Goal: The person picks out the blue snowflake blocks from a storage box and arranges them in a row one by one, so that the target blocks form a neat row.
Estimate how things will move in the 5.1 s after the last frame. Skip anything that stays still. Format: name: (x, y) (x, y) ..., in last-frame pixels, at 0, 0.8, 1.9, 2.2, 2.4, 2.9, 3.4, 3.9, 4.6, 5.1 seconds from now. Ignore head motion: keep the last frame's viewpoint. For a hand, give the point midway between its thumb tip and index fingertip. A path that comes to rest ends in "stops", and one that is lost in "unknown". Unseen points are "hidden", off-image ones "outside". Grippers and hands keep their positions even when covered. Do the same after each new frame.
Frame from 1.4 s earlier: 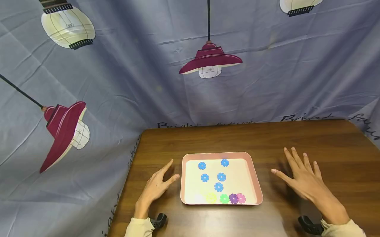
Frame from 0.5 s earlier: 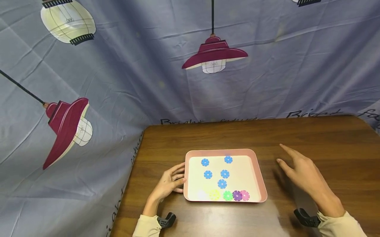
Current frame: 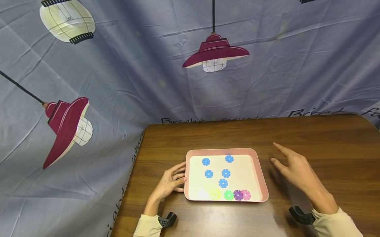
right hand: (278, 151) (260, 154) (243, 159) (238, 162) (237, 163) (233, 167) (230, 169) (228, 171) (226, 172) (227, 169)

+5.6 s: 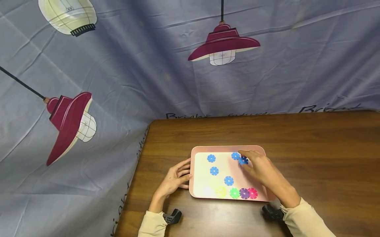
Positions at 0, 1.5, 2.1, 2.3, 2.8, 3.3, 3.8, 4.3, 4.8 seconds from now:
blue snowflake block: (243, 161) (280, 170) stops
right hand: (245, 158) (284, 167) (283, 168) (283, 168) (288, 162) (277, 156) (263, 159) (254, 164) (247, 168)

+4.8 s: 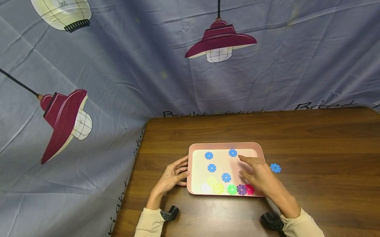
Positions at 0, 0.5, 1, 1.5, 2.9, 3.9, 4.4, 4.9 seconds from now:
right hand: (244, 165) (237, 169) (231, 172) (229, 174) (226, 176) (227, 174) (229, 172) (230, 170)

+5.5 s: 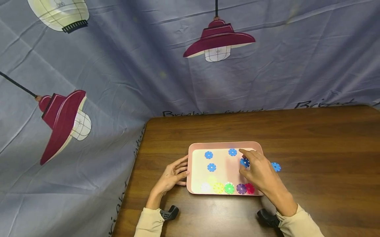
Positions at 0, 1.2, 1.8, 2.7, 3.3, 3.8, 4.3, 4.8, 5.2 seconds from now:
blue snowflake block: (245, 162) (291, 159) (290, 164) (290, 166) (289, 166) stops
right hand: (246, 159) (294, 155) (292, 161) (292, 158) (270, 152) (250, 156) (233, 159) (223, 161) (219, 163)

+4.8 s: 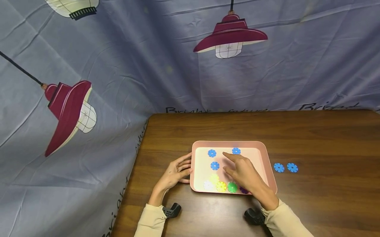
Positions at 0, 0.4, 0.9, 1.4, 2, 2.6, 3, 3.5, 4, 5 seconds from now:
right hand: (228, 160) (223, 162) (220, 163) (220, 163) stops

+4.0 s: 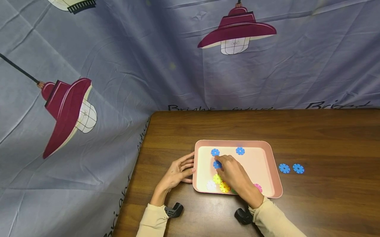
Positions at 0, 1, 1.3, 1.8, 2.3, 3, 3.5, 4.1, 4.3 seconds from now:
blue snowflake block: (217, 165) (218, 165) (217, 165) (218, 165) (219, 166) (230, 162) (251, 158) (284, 155) (300, 156)
right hand: (220, 164) (220, 164) (220, 164) (222, 163) (222, 164) (233, 159) (254, 154) (288, 151) (304, 152)

